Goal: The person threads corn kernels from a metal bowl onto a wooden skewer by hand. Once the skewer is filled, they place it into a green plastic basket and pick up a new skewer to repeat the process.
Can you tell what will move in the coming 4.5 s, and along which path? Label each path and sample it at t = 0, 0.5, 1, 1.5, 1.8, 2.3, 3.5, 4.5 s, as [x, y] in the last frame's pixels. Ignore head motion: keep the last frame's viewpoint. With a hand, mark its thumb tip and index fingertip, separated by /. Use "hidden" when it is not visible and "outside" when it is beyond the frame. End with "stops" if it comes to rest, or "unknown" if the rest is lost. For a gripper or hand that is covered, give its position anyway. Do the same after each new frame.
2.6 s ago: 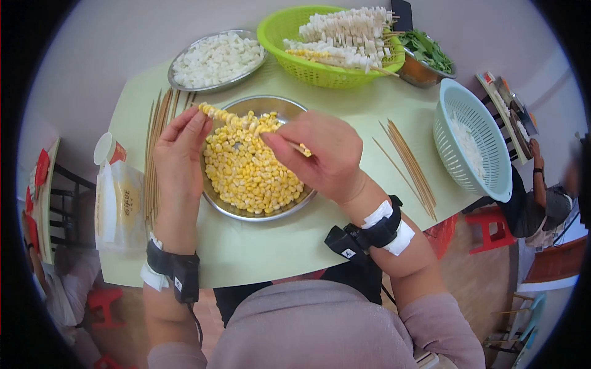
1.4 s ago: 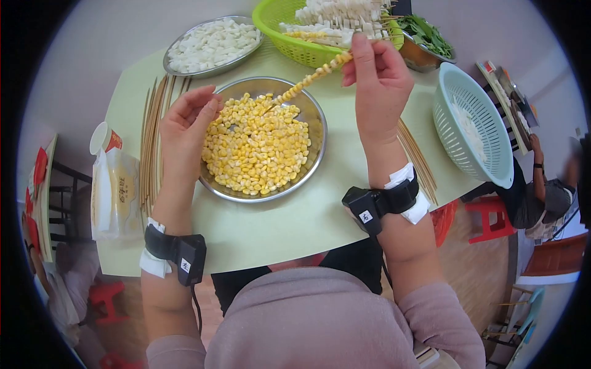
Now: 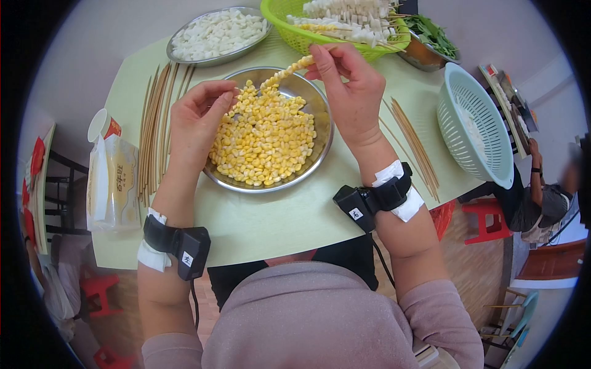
wooden skewer with corn kernels: [284, 73] [302, 54] [303, 53] [303, 54] [305, 50] [304, 49] [288, 49] [282, 59]
left hand: [231, 94]/[235, 85] [221, 88]/[218, 74] [221, 86]/[220, 78] [215, 84]/[221, 73] [209, 83]/[216, 72] [208, 83]/[216, 73] [199, 80]/[207, 68] [209, 84]/[214, 76]
right hand: [316, 55]/[317, 59] [368, 35]/[356, 48] [365, 36]/[357, 50] [368, 36]/[358, 49] [373, 35]/[362, 48] [373, 35]/[363, 45] [356, 40]/[345, 46] [342, 43]/[333, 52]

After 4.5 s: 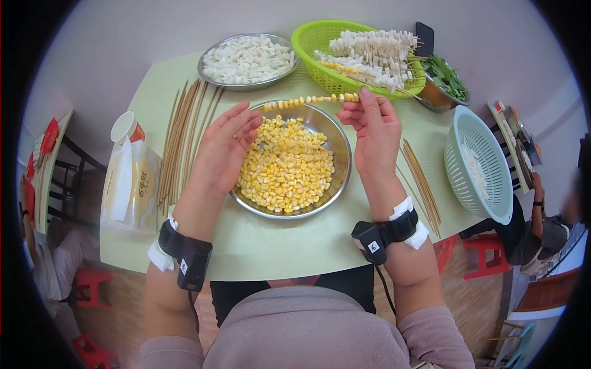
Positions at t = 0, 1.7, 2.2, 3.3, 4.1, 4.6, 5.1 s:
wooden skewer with corn kernels: [314, 100] [322, 105] [319, 109] [315, 109] [310, 114] [307, 112] [316, 113]
left hand: [245, 113]/[249, 104] [254, 128]/[260, 103] [255, 127]/[261, 103] [234, 110]/[238, 104] [239, 111]/[236, 104] [244, 114]/[242, 106] [247, 117]/[246, 102]
right hand: [368, 92]/[359, 99] [376, 92]/[368, 96] [368, 97]/[363, 100] [358, 113]/[359, 107] [345, 124]/[349, 118] [344, 121]/[346, 115] [368, 105]/[364, 103]

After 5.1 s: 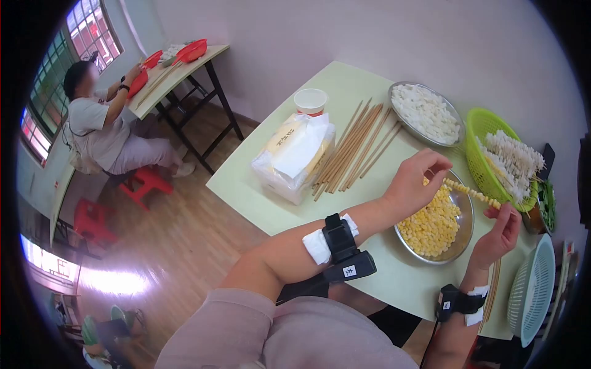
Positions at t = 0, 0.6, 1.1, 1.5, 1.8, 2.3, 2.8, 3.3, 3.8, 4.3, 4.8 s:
wooden skewer with corn kernels: [476, 195] [472, 199] [482, 200] [487, 205] [482, 203] [482, 198] [491, 194] [490, 196] [488, 195] stops
left hand: [443, 173]/[446, 162] outside [459, 340]/[478, 343] [437, 174]/[445, 165] [435, 172]/[441, 163] [437, 176]/[443, 169] [446, 182]/[446, 173] [443, 186]/[447, 178] [449, 189]/[448, 177] [447, 186]/[448, 177] [447, 184]/[446, 173]
right hand: [507, 208]/[504, 205] [500, 205]/[498, 204] [503, 205]/[501, 206] [511, 206]/[507, 209] [500, 204]/[501, 206] [502, 202]/[499, 203] [524, 204]/[516, 206] [523, 202]/[515, 206] [518, 202]/[512, 205] [518, 202]/[511, 207] [512, 199]/[504, 205]

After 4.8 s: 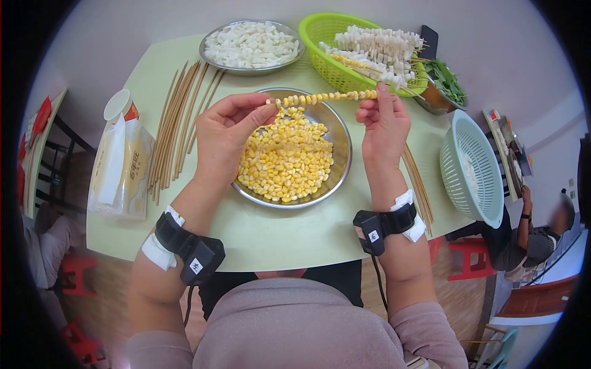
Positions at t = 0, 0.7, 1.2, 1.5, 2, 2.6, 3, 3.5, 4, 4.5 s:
wooden skewer with corn kernels: [335, 96] [333, 99] [350, 100] [354, 105] [351, 108] [350, 107] [342, 110] [343, 100] stops
right hand: [385, 86]/[377, 98] [380, 87]/[374, 100] [405, 84]/[397, 95] [393, 88]/[388, 99] [389, 91]/[385, 98] [388, 90]/[385, 100] [372, 93]/[371, 105] [409, 87]/[402, 98] [398, 86]/[391, 98] [391, 87]/[388, 98]

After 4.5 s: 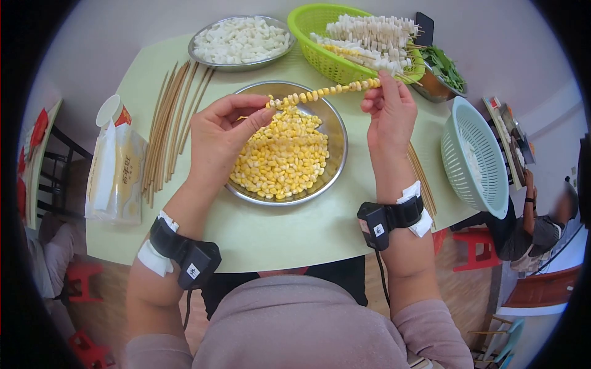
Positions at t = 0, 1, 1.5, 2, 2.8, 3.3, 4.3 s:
wooden skewer with corn kernels: [332, 90] [347, 93] [344, 94] [329, 91] [325, 84] [316, 87] [287, 85]
left hand: [268, 115]/[265, 100] [259, 108]/[263, 100] unknown
right hand: [385, 73]/[382, 85] [383, 73]/[381, 83] [377, 74]/[375, 87] [363, 74]/[361, 84] [383, 72]/[376, 82] [371, 75]/[367, 86] [361, 74]/[351, 81]

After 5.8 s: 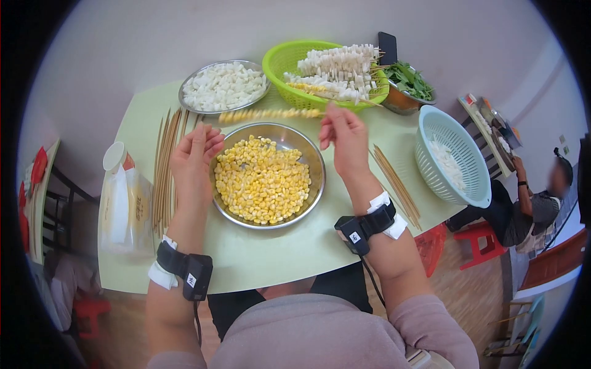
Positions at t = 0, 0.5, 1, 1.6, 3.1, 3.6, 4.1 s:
wooden skewer with corn kernels: [277, 113] [320, 91] stops
left hand: [201, 127]/[209, 128] [220, 135]/[227, 131] [222, 136]/[228, 130] [223, 139]/[225, 128] [247, 176]/[250, 160] [210, 166]/[215, 150] [233, 171]/[240, 166]
right hand: [331, 107]/[324, 123] [346, 96]/[345, 102] [351, 131]/[357, 125] [424, 222]/[427, 220] [428, 219]/[427, 217] [429, 216]/[423, 213] [423, 219]/[414, 221]

